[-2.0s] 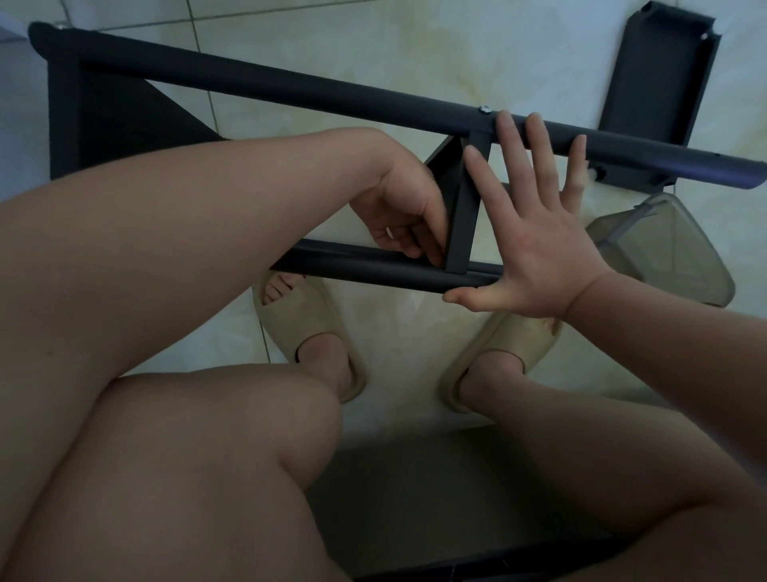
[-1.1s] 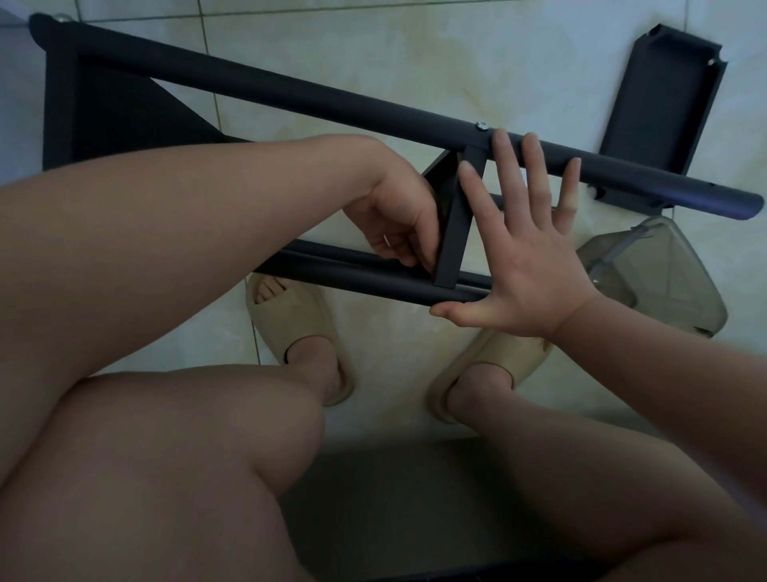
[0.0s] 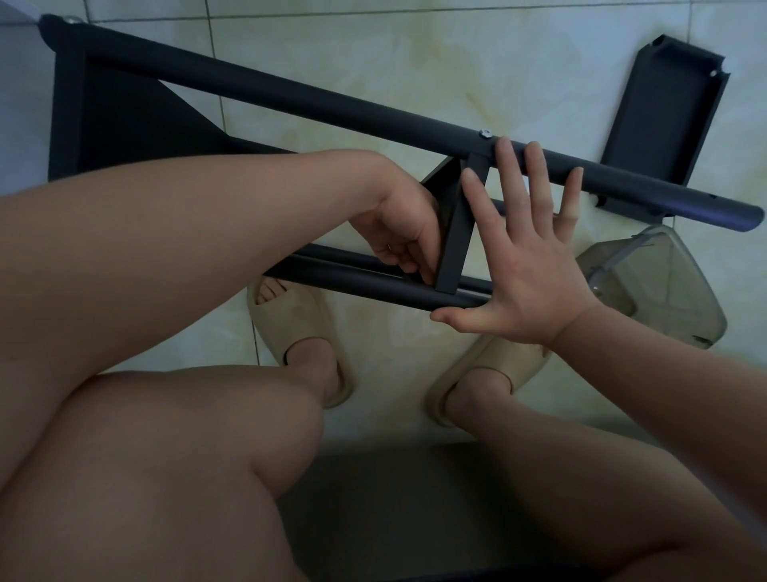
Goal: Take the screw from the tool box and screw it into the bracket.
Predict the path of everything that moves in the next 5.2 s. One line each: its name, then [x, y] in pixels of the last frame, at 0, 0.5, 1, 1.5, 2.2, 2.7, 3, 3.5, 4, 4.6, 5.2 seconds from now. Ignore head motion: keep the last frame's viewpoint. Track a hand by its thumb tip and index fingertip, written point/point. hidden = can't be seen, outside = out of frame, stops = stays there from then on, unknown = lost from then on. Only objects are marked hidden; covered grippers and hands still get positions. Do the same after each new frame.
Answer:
black metal shelf rack: [452, 220] [451, 220] [453, 219] [453, 219] [452, 220] [450, 223] [446, 201] [463, 188] [444, 210] [415, 127] [415, 109]
left hand: [430, 277]/[437, 275] [433, 275]/[437, 280] [429, 278]/[437, 277] [427, 277]/[439, 277] [428, 280]/[435, 277] [424, 247]/[433, 248] [408, 240]/[396, 240] [379, 200]/[386, 178] [354, 124]/[376, 103] outside [407, 125]/[395, 133]
right hand: [425, 302]/[471, 169] [425, 301]/[473, 170] [426, 303]/[474, 170] [425, 303]/[473, 170] [425, 303]/[473, 172] [428, 302]/[469, 169] [446, 267]/[470, 117] [499, 235]/[521, 128] [505, 202]/[545, 90] [441, 10]/outside [445, 190]/[442, 136]

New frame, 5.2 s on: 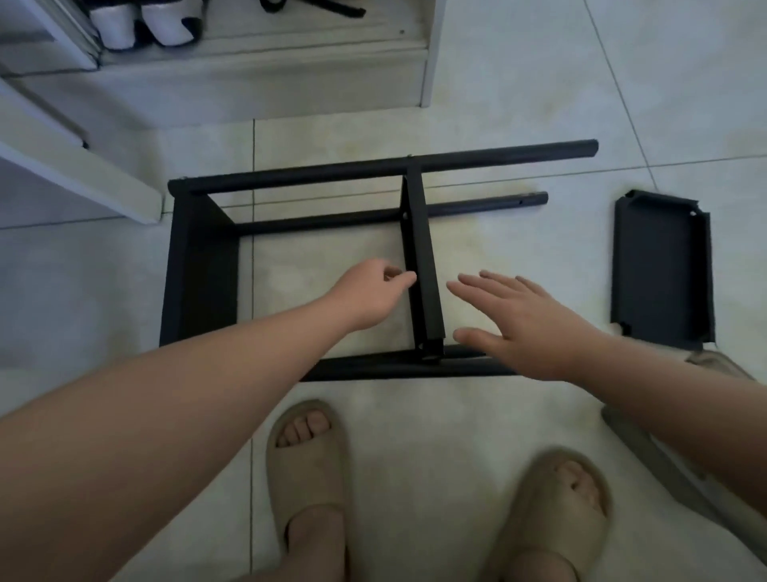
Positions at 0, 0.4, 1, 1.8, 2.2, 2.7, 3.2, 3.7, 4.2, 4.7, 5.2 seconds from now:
translucent plastic tool box: [689, 450] [689, 450] [689, 450] [689, 450] [689, 450] [693, 412] [684, 428] [709, 456] [730, 470] [707, 452] [707, 452]
silver screw: hidden hidden hidden hidden hidden hidden hidden hidden [674, 438] [730, 399] [505, 356]
left hand: [413, 271]/[404, 279] [444, 317]/[430, 324] [438, 315]/[432, 329] [430, 310]/[407, 315] [588, 350]/[566, 317] [673, 410]/[648, 372] [634, 407]/[623, 397] [649, 446]/[645, 449] [681, 459]/[655, 455] [613, 409]/[594, 410] [424, 314]/[420, 319]
right hand: [455, 328]/[446, 279] [461, 379]/[460, 356] [480, 354]/[475, 338] [485, 356]/[478, 319] [659, 435]/[650, 360] [691, 469]/[669, 446] [668, 423]/[643, 421] [620, 436]/[634, 435] [682, 439]/[685, 440] [759, 410]/outside [519, 358]/[513, 358]

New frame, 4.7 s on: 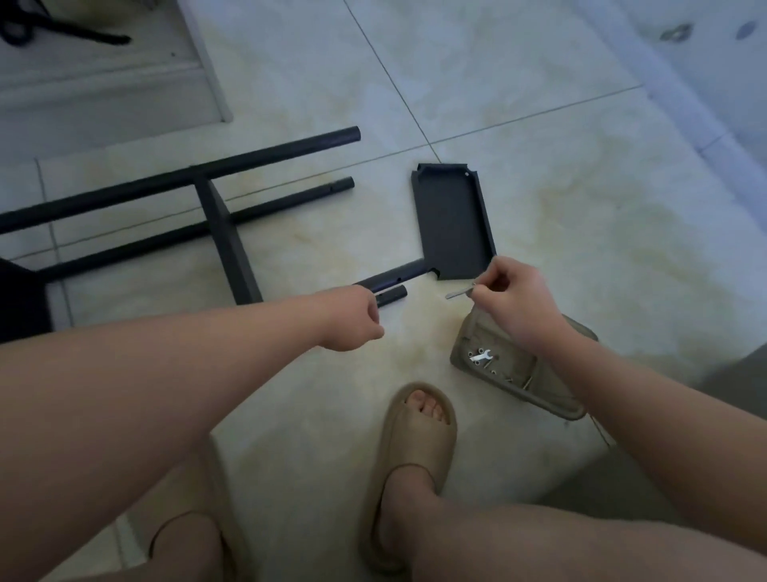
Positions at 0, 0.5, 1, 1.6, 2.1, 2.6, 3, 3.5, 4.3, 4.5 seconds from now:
silver screw: [459, 293] [281, 309] [253, 332] stops
left hand: [382, 325]/[374, 332] [218, 297]/[218, 303] [238, 289]/[247, 321] [249, 305]/[251, 330] [250, 304]/[247, 328] [249, 302]/[244, 328] stops
right hand: [477, 294]/[484, 296] [298, 308]/[283, 307] [273, 336]/[262, 332] [266, 351]/[264, 350] [266, 348]/[264, 347] [262, 344]/[258, 344] [261, 344]/[256, 346] [260, 344]/[252, 345] [257, 340]/[256, 343] [252, 335]/[264, 338]

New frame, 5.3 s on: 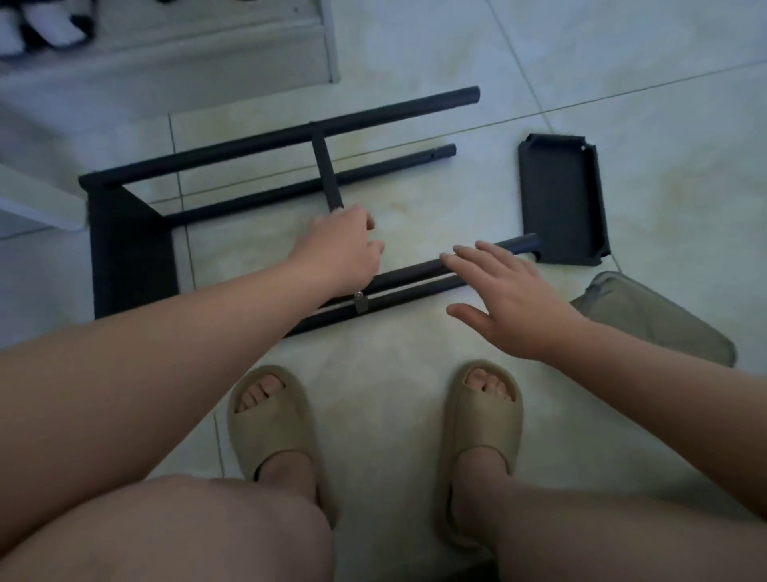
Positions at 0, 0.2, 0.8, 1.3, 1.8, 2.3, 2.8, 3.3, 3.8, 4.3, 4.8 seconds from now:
black metal shelf rack: [332, 202] [332, 202] [332, 202] [332, 202] [332, 202] [332, 202] [332, 202] [342, 217] [357, 242] stops
translucent plastic tool box: [653, 326] [653, 326] [625, 355] [639, 355] [634, 362] stops
silver screw: [360, 294] [360, 294] [360, 294] [360, 294] [360, 294] [360, 294] [360, 294] [358, 304] [365, 341] stops
small metal nut: hidden hidden hidden hidden [624, 315] [501, 225] hidden hidden hidden [321, 293] [342, 297]
left hand: [380, 238]/[369, 223] [478, 259]/[472, 246] [584, 328]/[569, 315] [584, 329]/[566, 321] [575, 287]/[571, 302] [457, 181]/[483, 231] [330, 220]/[337, 243] [348, 243]/[345, 273] [357, 289]/[349, 306] [319, 302]/[342, 288] [341, 291]/[345, 297]
right hand: [448, 305]/[443, 252] [542, 314]/[541, 257] [602, 351]/[596, 330] [587, 348]/[583, 341] [622, 320]/[629, 315] [508, 231]/[510, 221] [366, 251]/[365, 239] [356, 301]/[372, 291] [362, 338]/[372, 268] [360, 334]/[358, 265] [360, 336]/[357, 266]

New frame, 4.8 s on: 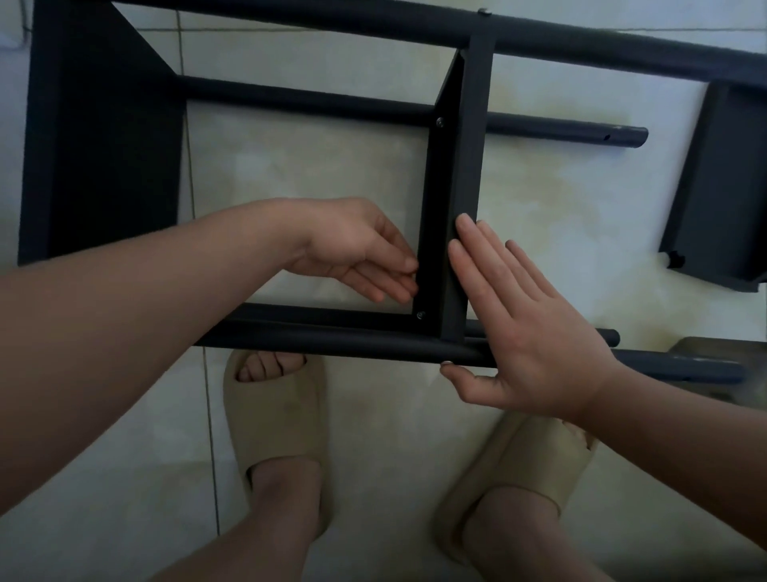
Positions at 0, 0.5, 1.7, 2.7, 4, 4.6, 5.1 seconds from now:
small metal nut: [413, 275] [427, 293] hidden hidden hidden hidden hidden
left hand: [413, 266]/[416, 274] [419, 295]/[430, 291] [431, 323]/[440, 329] stops

